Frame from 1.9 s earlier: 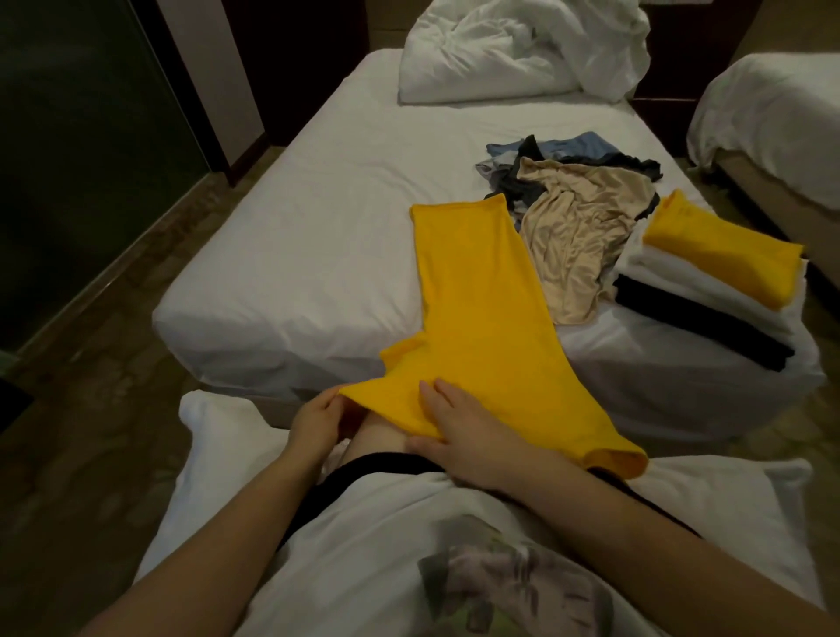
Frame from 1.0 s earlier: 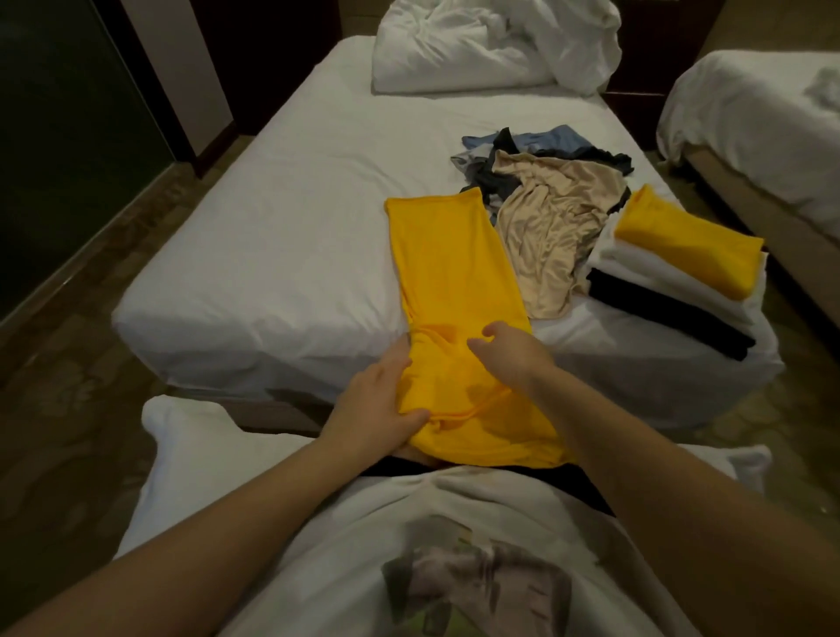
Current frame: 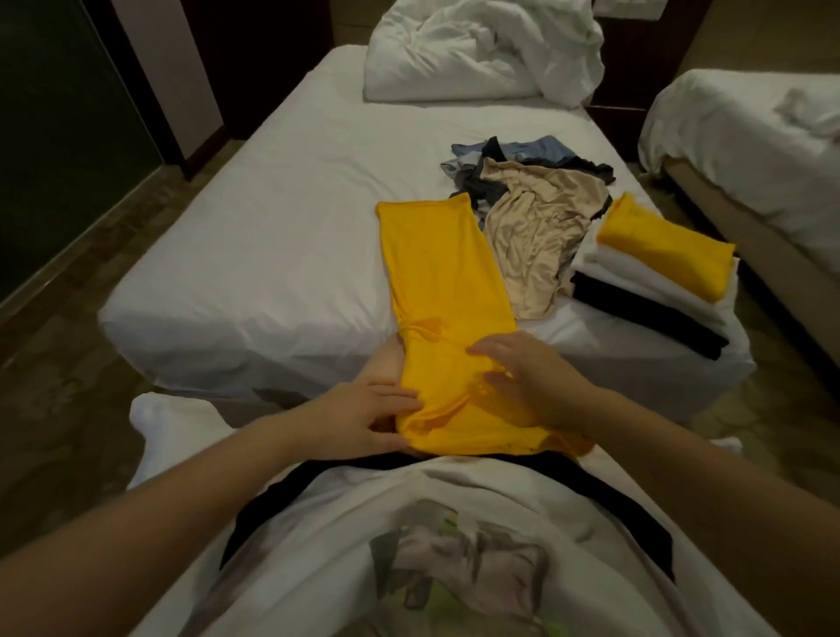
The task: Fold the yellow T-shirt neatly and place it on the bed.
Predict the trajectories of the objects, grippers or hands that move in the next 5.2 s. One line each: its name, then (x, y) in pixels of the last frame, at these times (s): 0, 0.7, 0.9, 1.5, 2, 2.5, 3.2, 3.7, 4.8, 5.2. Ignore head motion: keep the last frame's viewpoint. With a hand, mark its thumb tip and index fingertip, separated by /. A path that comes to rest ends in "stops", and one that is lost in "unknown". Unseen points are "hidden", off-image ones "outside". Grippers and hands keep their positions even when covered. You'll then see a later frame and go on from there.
yellow T-shirt: (453, 322) (459, 317) (461, 268) (438, 243) (438, 255) (440, 263) (438, 249) (437, 259) (439, 279) (440, 281)
left hand: (419, 445)/(427, 397) (446, 391)/(447, 387) (430, 284)/(439, 293) (391, 187)/(398, 199) (417, 213)/(408, 223) (409, 211)/(413, 231) (415, 278)/(380, 267) (392, 309)/(381, 300) (397, 342)/(373, 339) (392, 350)/(371, 337)
right hand: (481, 372)/(465, 345) (567, 402)/(541, 370) (567, 292)/(564, 260) (472, 179)/(471, 177) (464, 201)/(467, 196) (465, 195)/(467, 190) (477, 289)/(497, 277) (494, 315)/(491, 305) (492, 332)/(485, 322) (496, 338)/(487, 327)

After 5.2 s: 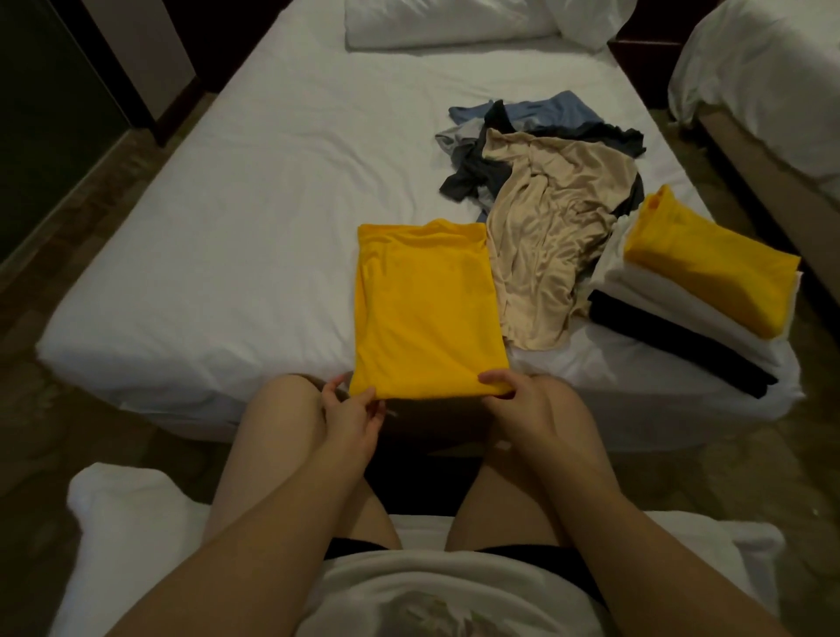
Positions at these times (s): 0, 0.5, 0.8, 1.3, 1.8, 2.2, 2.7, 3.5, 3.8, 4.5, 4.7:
yellow T-shirt: (428, 311) (427, 306) (422, 285) (424, 249) (423, 257) (423, 252) (424, 251) (566, 267) (646, 240) (781, 229) (726, 263)
left hand: (373, 392)/(348, 374) (358, 391)/(363, 358) (356, 337)/(361, 324) (358, 214)/(358, 227) (366, 213)/(363, 227) (378, 252)/(343, 247) (382, 230)/(362, 223) (631, 205)/(671, 131) (664, 170)/(698, 99) (731, 177)/(725, 138) (687, 214)/(679, 187)
right hand: (494, 392)/(484, 375) (496, 382)/(487, 367) (495, 322)/(497, 322) (486, 206)/(485, 226) (478, 216)/(478, 233) (460, 241)/(495, 231) (469, 231)/(484, 232) (551, 296)/(495, 321) (662, 256)/(626, 258) outside (795, 263)/(804, 262)

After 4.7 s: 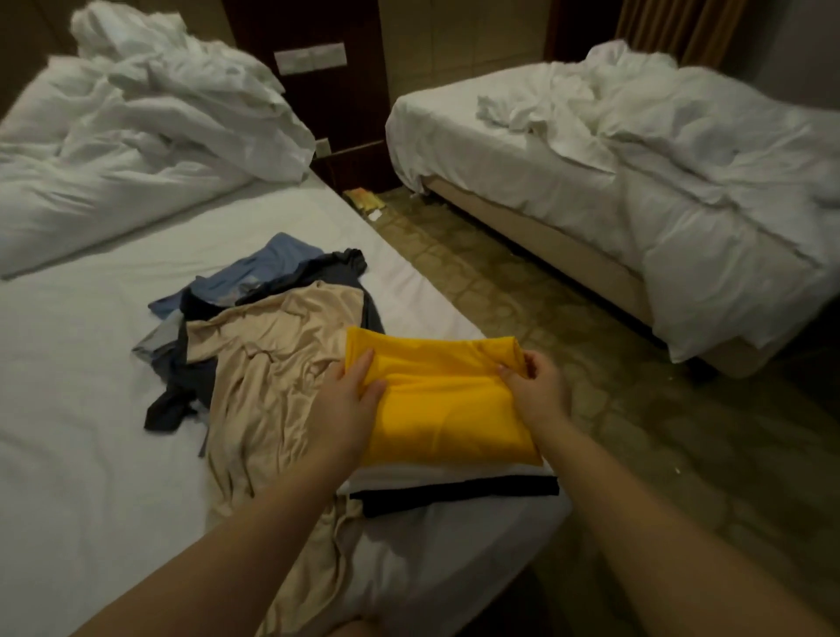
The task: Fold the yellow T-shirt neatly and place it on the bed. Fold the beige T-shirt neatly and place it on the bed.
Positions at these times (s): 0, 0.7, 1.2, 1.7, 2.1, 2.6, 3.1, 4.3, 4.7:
yellow T-shirt: (442, 401) (420, 408) (412, 432) stops
beige T-shirt: (269, 401) (269, 401) (269, 401) (280, 423) (204, 502) (176, 575) (189, 621) outside outside
left hand: (381, 371)/(364, 341) (398, 386)/(388, 365) (290, 463)/(267, 432) (194, 570)/(205, 530) outside outside outside outside outside
right hand: (498, 363)/(506, 356) (424, 392)/(433, 366) (339, 437)/(335, 418) (280, 563)/(281, 523) outside outside outside outside outside

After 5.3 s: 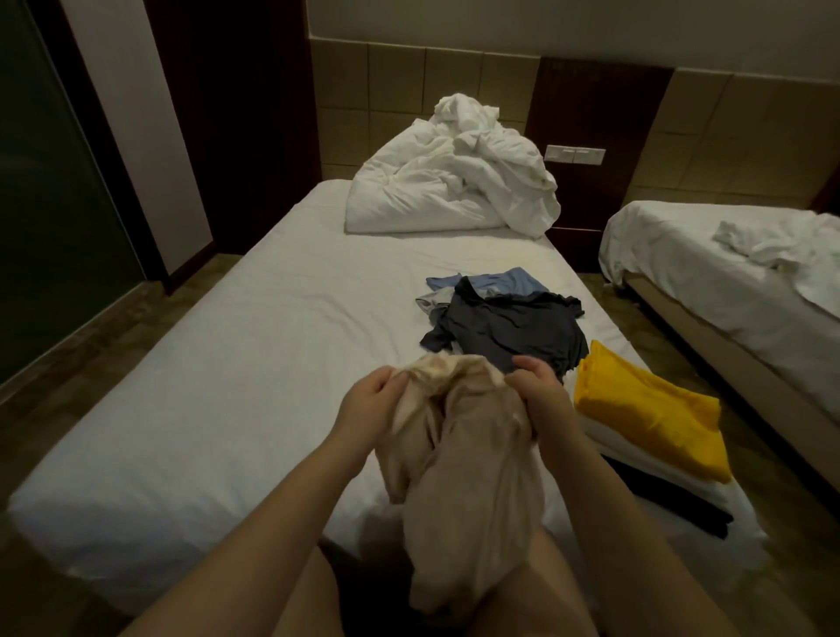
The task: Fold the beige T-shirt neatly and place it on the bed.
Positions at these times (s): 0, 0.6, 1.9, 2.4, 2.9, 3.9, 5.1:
beige T-shirt: (466, 473) (444, 488) (422, 479) (431, 445) (470, 419) (394, 454) (361, 439)
left hand: (406, 369)/(408, 398) (476, 418)/(445, 362) (437, 330)/(444, 336) (440, 265)/(423, 242) (524, 207)/(528, 240) (405, 201)/(412, 219) (360, 234)/(369, 246)
right hand: (494, 374)/(497, 359) (463, 345)/(461, 355) (438, 369)/(434, 360) (467, 302)/(456, 323) (507, 215)/(511, 220) (454, 459)/(446, 445) (413, 398)/(392, 382)

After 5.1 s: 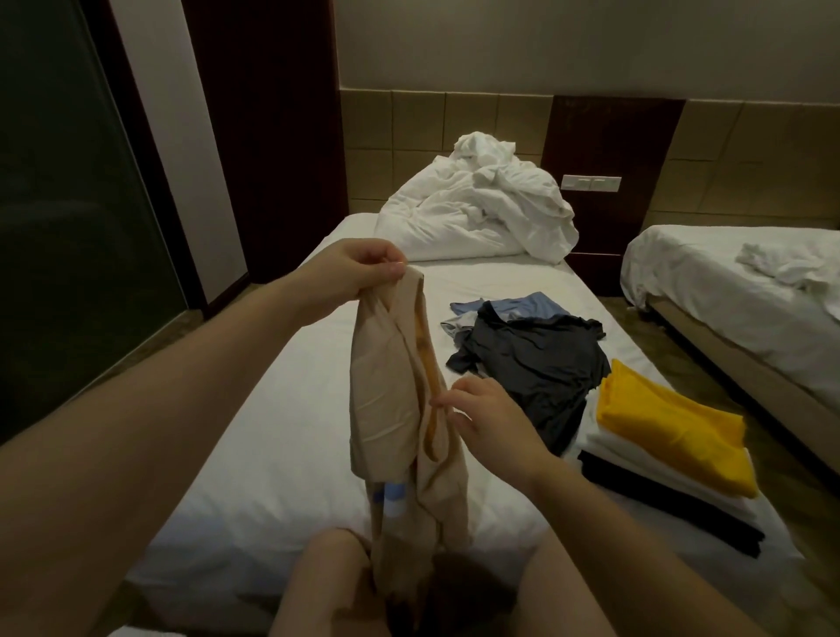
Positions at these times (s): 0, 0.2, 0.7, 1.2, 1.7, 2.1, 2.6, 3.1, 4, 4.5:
beige T-shirt: (404, 440) (407, 442) (396, 434) (391, 431) (413, 413) (418, 388) (481, 381) (476, 386) (457, 382) (454, 401)
left hand: (404, 265)/(412, 274) (402, 263)/(409, 273) (397, 264)/(404, 272) (367, 259)/(376, 271) (306, 252)/(317, 263) (280, 194)/(305, 205) (345, 270)/(342, 276) (353, 230)/(348, 234) (347, 243)/(347, 246) (367, 255)/(373, 283)
right hand: (447, 406)/(428, 392) (446, 401)/(438, 391) (409, 426)/(421, 413) (446, 398)/(444, 408) (480, 298)/(484, 310) (504, 234)/(512, 222) (556, 93)/(557, 113) (601, 96)/(592, 100) (554, 207)/(549, 221) (569, 215)/(552, 227)

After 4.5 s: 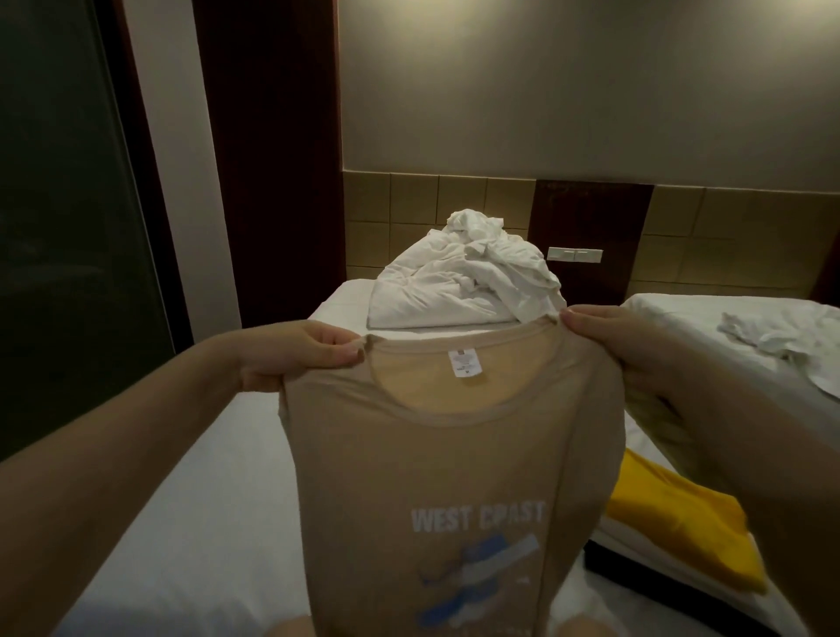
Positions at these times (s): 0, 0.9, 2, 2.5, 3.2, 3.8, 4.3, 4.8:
beige T-shirt: (449, 499) (443, 489) (469, 593) (469, 621) outside (495, 502) (524, 472) (515, 492)
left hand: (369, 360)/(372, 377) (351, 324)/(355, 343) (465, 456)/(467, 483) (457, 454)/(477, 471) (476, 473)/(494, 484) (474, 361)/(468, 353) (484, 386)/(493, 407) (457, 406)/(457, 409)
right hand: (553, 314)/(538, 323) (542, 338)/(534, 349) (465, 454)/(463, 473) (465, 467)/(459, 473) (480, 481)/(487, 441) (497, 319)/(494, 332) (522, 285)/(514, 308) (532, 327)/(527, 346)

